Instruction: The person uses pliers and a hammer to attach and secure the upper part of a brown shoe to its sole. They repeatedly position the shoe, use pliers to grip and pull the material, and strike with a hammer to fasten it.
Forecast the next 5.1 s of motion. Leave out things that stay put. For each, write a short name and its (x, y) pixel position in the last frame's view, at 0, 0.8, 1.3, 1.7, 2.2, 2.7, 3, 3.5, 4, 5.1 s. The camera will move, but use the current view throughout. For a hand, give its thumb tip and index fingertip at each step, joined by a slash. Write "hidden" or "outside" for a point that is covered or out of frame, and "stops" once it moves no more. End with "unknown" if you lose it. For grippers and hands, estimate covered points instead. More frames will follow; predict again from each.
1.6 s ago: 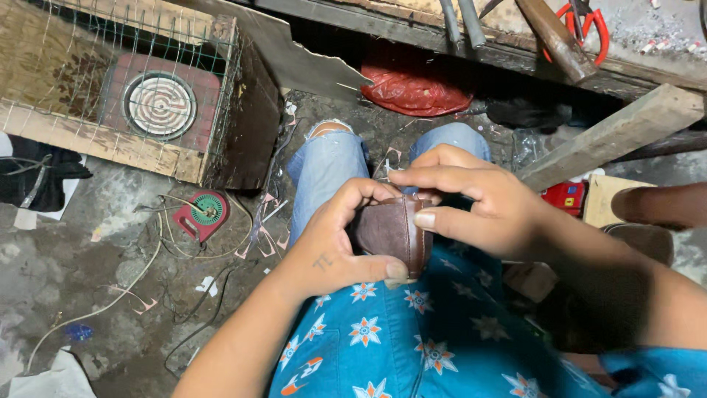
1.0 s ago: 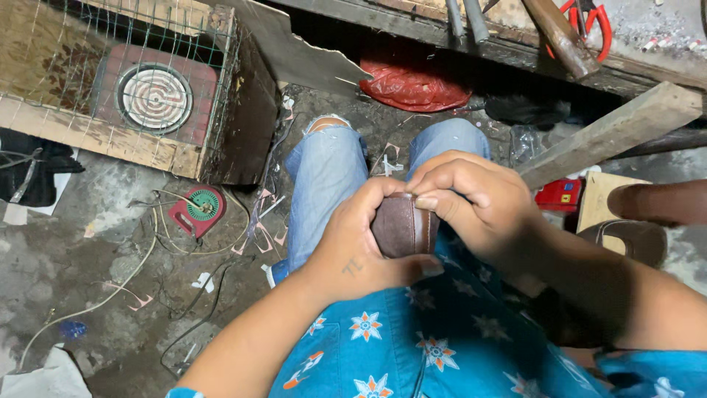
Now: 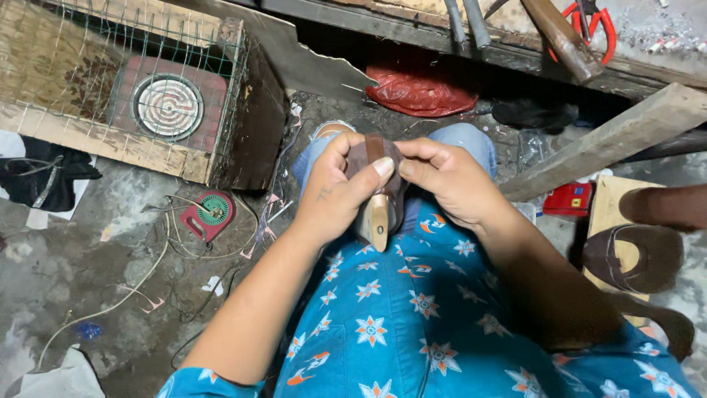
brown shoe on a wooden last: (377, 190) (366, 173) (346, 183) (316, 116) (301, 107) (343, 136) (374, 163) (402, 177) (348, 63) (440, 141)
gray-handled pliers: (465, 13) (465, 13) (465, 13) outside outside (388, 206) (419, 228) (451, 246) (372, 100) (524, 215)
left hand: (385, 164)/(379, 149) (341, 140)/(343, 129) (336, 172)/(329, 90) (336, 146)/(296, 50) (331, 137)/(272, 48) (358, 165)/(323, 85) (388, 180)/(361, 113) (402, 188)/(398, 129) (364, 93)/outside (463, 161)/(481, 123)
right hand: (404, 169)/(389, 156) (387, 203)/(395, 165) (351, 134)/(342, 137) (462, 25)/(471, 8) outside (409, 230)/(379, 203) (425, 241)/(405, 219) (448, 244)/(435, 215) (378, 113)/(394, 88) (466, 209)/(448, 201)

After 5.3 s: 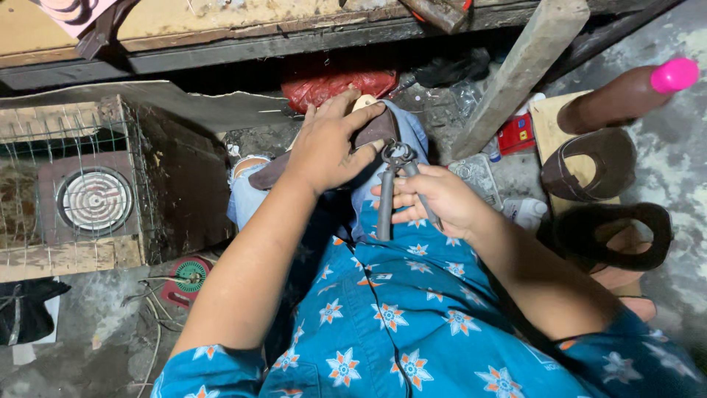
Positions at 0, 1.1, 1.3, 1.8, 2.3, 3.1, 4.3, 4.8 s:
brown shoe on a wooden last: (351, 135) (337, 133) (334, 131) (324, 139) (325, 144) (336, 148) (347, 142) (343, 135)
gray-handled pliers: (402, 182) (433, 137) (415, 119) (406, 117) (427, 159) (410, 187) (411, 202) (419, 224)
left hand: (379, 149)/(380, 105) (373, 135)/(372, 121) (374, 123)/(370, 121) (376, 124)/(367, 123) (373, 147)/(372, 115) (380, 167)/(385, 129) (387, 149)/(393, 113) (357, 158)/(349, 106)
right hand: (399, 180)/(383, 180) (401, 158)/(418, 133) (388, 127)/(398, 105) (387, 128)/(394, 114) (406, 158)/(404, 148) (395, 200)/(396, 192) (404, 194)/(392, 203) (424, 249)/(415, 201)

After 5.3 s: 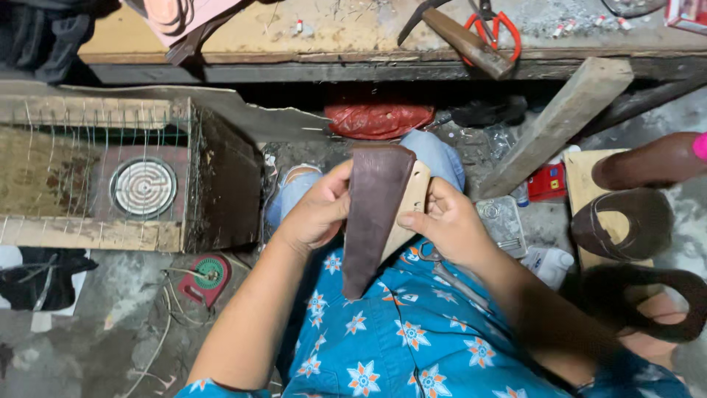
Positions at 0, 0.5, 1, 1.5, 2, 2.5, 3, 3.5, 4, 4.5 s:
brown shoe on a wooden last: (381, 208) (330, 218) (330, 218) (297, 207) (328, 229) (328, 232) (322, 222) (337, 222) (338, 222) (321, 205)
left hand: (357, 192)/(375, 163) (324, 229)/(330, 187) (338, 229)/(329, 195) (331, 228)/(293, 192) (303, 205)/(330, 178) (317, 209)/(332, 186) (298, 206)/(326, 181) (293, 197)/(317, 188) (302, 203)/(318, 203) (288, 202)/(300, 205)
right hand: (405, 218)/(402, 188) (368, 194)/(359, 151) (357, 204)/(344, 168) (331, 206)/(319, 178) (311, 218)/(293, 144) (314, 205)/(302, 174) (338, 164)/(317, 130) (356, 174)/(352, 180) (363, 181)/(342, 178) (346, 231)/(351, 172)

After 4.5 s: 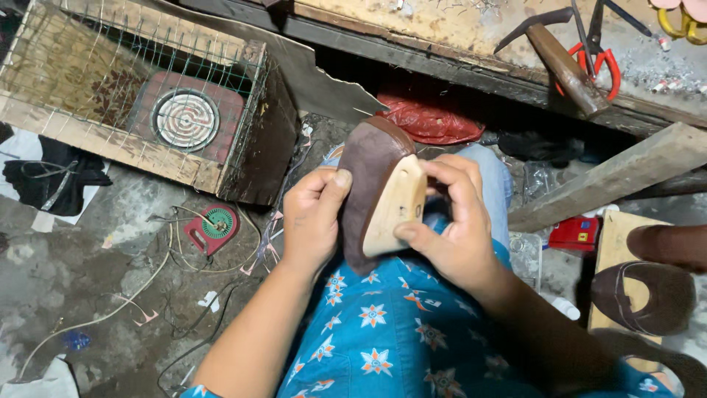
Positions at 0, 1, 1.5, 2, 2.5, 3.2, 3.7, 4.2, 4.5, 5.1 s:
brown shoe on a wooden last: (381, 191) (357, 193) (362, 207) (330, 162) (318, 134) (381, 207) (362, 196) (340, 150) (324, 145) (364, 146)
gray-handled pliers: hidden hidden hidden (488, 297) (473, 252) (423, 260) (403, 238) (378, 180) (388, 158) (414, 142)
left hand: (347, 179)/(355, 185) (360, 234)/(339, 134) (379, 238)/(367, 156) (351, 191)/(310, 108) (325, 116)/(288, 55) (388, 228)/(380, 159) (379, 214)/(361, 160) (328, 160)/(323, 96) (298, 124)/(289, 67) (355, 148)/(362, 90)
right hand: (402, 225)/(426, 168) (401, 220)/(400, 182) (379, 239)/(379, 223) (445, 228)/(457, 182) (472, 275)/(480, 240) (422, 293)/(403, 262) (391, 259)/(376, 231) (374, 207)/(361, 193) (374, 174)/(374, 164) (382, 173)/(392, 132)

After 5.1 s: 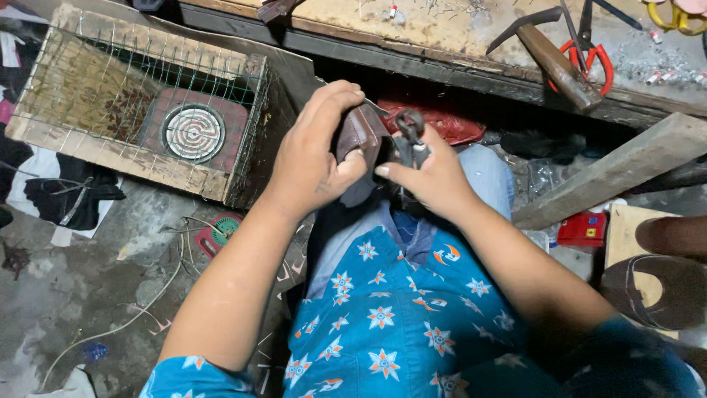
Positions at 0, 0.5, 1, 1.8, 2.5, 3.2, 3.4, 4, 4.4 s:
brown shoe on a wooden last: (361, 149) (394, 180) (397, 181) (403, 183) (409, 182) (419, 173) (418, 174) (427, 169) (428, 172)
gray-handled pliers: (410, 144) (444, 137) (453, 141) (395, 219) (390, 216) (417, 202) (417, 202) (416, 201) (440, 193)
left hand: (353, 151)/(357, 96) (346, 181)/(330, 160) (357, 189)/(354, 162) (366, 216)/(366, 193) (366, 217)/(366, 181) (386, 200)/(378, 165) (386, 203)/(378, 167) (406, 191)/(398, 153) (409, 195)/(401, 156)
right hand: (382, 175)/(391, 135) (431, 170)/(442, 141) (440, 154)/(455, 137) (391, 236)/(405, 217) (396, 232)/(407, 222) (438, 213)/(441, 203) (436, 216)/(441, 199) (436, 213)/(439, 203) (456, 209)/(460, 197)

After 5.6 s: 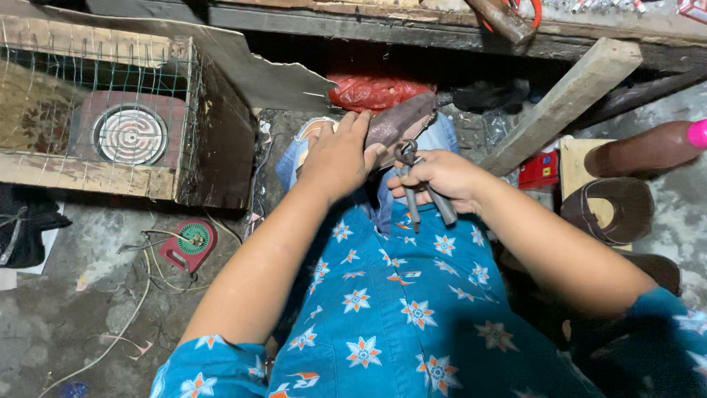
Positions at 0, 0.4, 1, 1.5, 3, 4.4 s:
brown shoe on a wooden last: (387, 129) (383, 136) (387, 129) (388, 131) (393, 134) (367, 149)
gray-handled pliers: (420, 182) (411, 154) (410, 145) (406, 144) (412, 146) (435, 216)
hammer with wooden handle: (499, 18) (499, 18) (499, 18) (499, 18) (499, 18) (511, 94)
left hand: (380, 151)/(366, 110) (380, 160)/(367, 117) (382, 153)/(388, 106) (386, 146)/(384, 104) (394, 137)/(377, 118) (366, 169)/(367, 134)
right hand: (406, 176)/(394, 166) (412, 172)/(410, 152) (431, 152)/(431, 144) (422, 159)/(425, 154) (410, 166)/(422, 157) (480, 136)/(481, 121)

